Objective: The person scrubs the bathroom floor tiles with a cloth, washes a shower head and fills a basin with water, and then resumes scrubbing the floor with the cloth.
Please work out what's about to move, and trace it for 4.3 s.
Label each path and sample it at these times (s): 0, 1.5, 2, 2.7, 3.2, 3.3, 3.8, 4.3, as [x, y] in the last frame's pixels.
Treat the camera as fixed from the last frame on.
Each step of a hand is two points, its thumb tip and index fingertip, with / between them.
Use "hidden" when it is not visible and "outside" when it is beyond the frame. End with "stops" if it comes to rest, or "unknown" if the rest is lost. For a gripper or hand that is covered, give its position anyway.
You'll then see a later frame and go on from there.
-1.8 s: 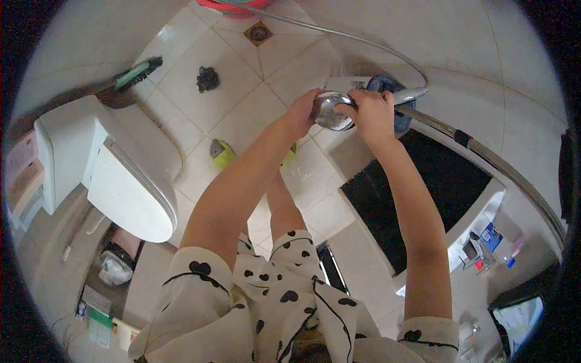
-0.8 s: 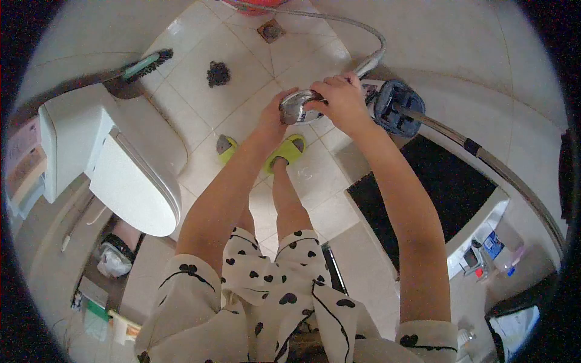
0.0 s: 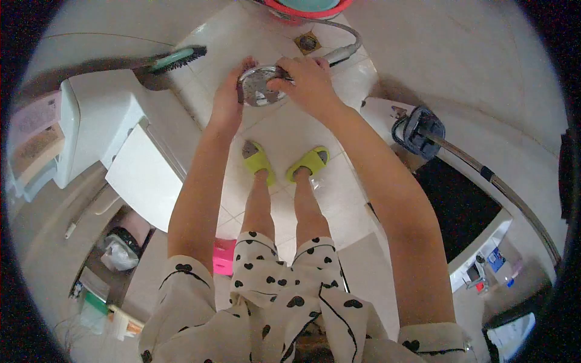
chrome handheld shower head: [262, 85] [224, 30] [221, 5] outside [269, 40] [293, 53] [345, 38] [373, 51]
left hand: [238, 67]/[253, 61] [203, 16]/[215, 16] outside outside [273, 13]/[273, 21] [296, 27]/[293, 34] [347, 13]/[346, 19] [386, 30]/[377, 34]
right hand: [271, 85]/[282, 70] [237, 28]/[246, 23] [237, 5]/outside outside [274, 49]/[279, 49] [296, 64]/[298, 64] [350, 49]/[351, 47] [374, 61]/[371, 61]

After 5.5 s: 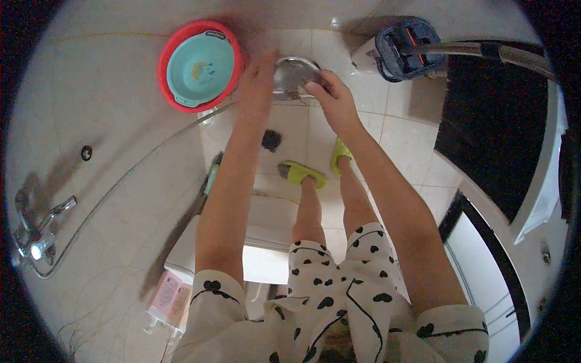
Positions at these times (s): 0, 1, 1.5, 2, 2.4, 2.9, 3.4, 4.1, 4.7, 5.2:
chrome handheld shower head: [295, 78] [340, 105] [279, 117] [263, 151] [222, 187] [139, 223] [105, 198] [57, 159] [38, 75] [71, 62]
left hand: [269, 54]/[277, 55] [329, 79]/[325, 78] [252, 105]/[261, 100] [237, 144]/[248, 138] [193, 194]/[203, 177] [115, 236]/[117, 214] [80, 208]/[86, 187] [31, 181]/[33, 160] unknown
right hand: [307, 86]/[308, 76] [345, 117]/[345, 114] [293, 121]/[297, 106] [278, 149]/[279, 137] [235, 185]/[235, 168] [142, 221]/[141, 195] [113, 199]/[114, 173] [68, 152]/[72, 133] [38, 71]/[50, 60] [80, 57]/[94, 44]

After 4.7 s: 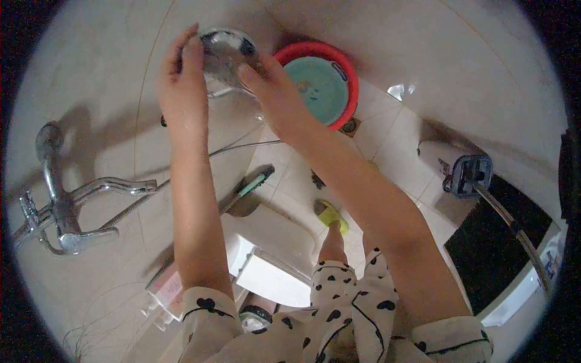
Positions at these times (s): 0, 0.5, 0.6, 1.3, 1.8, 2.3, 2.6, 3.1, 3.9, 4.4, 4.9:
chrome handheld shower head: [227, 62] [252, 73] [236, 100] [159, 253] [150, 266] [159, 251] [125, 241] [157, 227] [207, 250] [219, 246] [231, 212]
left hand: [195, 40]/[196, 29] [216, 54]/[227, 45] [199, 95]/[212, 82] [149, 260]/[147, 243] [142, 276]/[141, 263] [149, 260]/[152, 253] [111, 253]/[116, 249] [142, 233]/[148, 228] [200, 259]/[204, 253] [208, 257]/[213, 249] [207, 215]/[214, 208]
right hand: [240, 66]/[238, 54] [266, 81]/[270, 70] [255, 105]/[259, 91] [165, 250]/[162, 240] [157, 264]/[155, 255] [167, 253]/[168, 242] [140, 243]/[136, 228] [169, 232]/[167, 214] [212, 246]/[208, 237] [222, 242]/[221, 233] [244, 213]/[245, 202]

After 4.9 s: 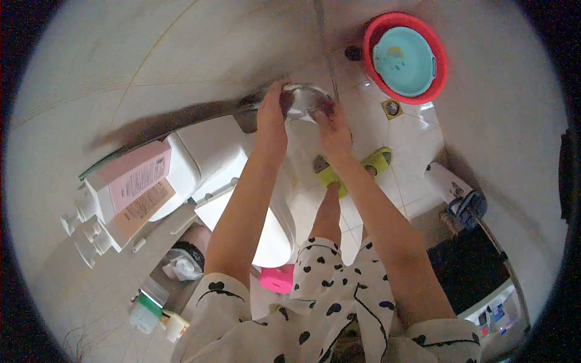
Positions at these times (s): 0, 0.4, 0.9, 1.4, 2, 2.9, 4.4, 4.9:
chrome handheld shower head: [304, 103] [330, 59] [372, 101] [369, 112] [360, 125] [446, 178] [472, 212] [483, 215]
left hand: [275, 86]/[287, 84] [299, 35]/[317, 36] [367, 74]/[365, 83] [363, 89]/[359, 97] [352, 105]/[350, 113] [455, 167]/[446, 166] [479, 207]/[478, 198] [490, 211]/[489, 202]
right hand: [316, 114]/[321, 102] [342, 77]/[349, 58] [372, 108]/[372, 104] [370, 121]/[371, 123] [366, 130]/[364, 125] [442, 184]/[438, 179] [467, 216]/[463, 211] [477, 219]/[474, 214]

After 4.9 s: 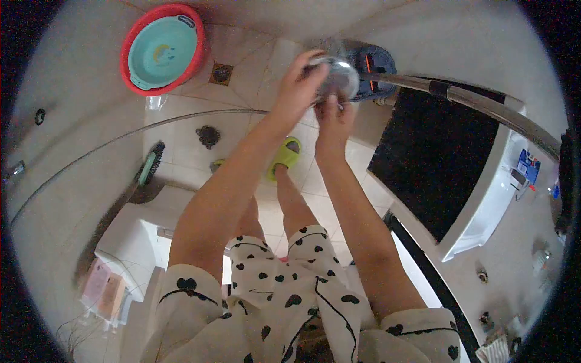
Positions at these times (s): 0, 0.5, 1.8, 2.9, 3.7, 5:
chrome handheld shower head: [337, 79] [367, 90] [253, 102] [231, 124] [161, 143] [126, 95]
left hand: [326, 67]/[323, 56] [361, 75]/[358, 63] [238, 97]/[241, 100] [218, 127]/[222, 129] [147, 150]/[155, 148] [121, 113]/[128, 114]
right hand: [333, 95]/[334, 91] [364, 105]/[366, 100] [263, 109]/[267, 103] [241, 127]/[247, 122] [163, 131]/[170, 135] [122, 81]/[118, 94]

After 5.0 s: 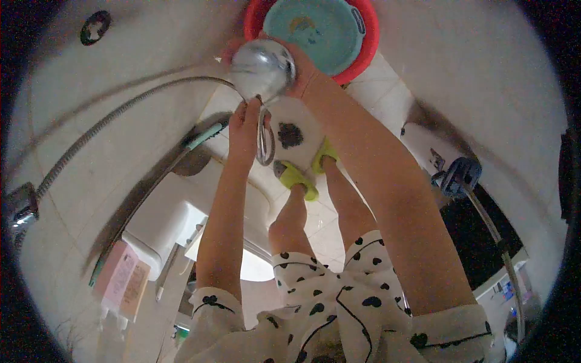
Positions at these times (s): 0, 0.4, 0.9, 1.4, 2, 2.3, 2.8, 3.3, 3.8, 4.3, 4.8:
chrome handheld shower head: [262, 70] [237, 62] [243, 122] [162, 258] [30, 203] hidden [99, 130] [260, 65] [299, 33] [300, 23] [305, 25]
left hand: [255, 99]/[263, 104] [240, 95]/[248, 93] [175, 85]/[233, 57] [46, 265]/[65, 275] unknown
right hand: [259, 43]/[239, 55] [247, 36]/[228, 42] [226, 126]/[223, 99] unknown

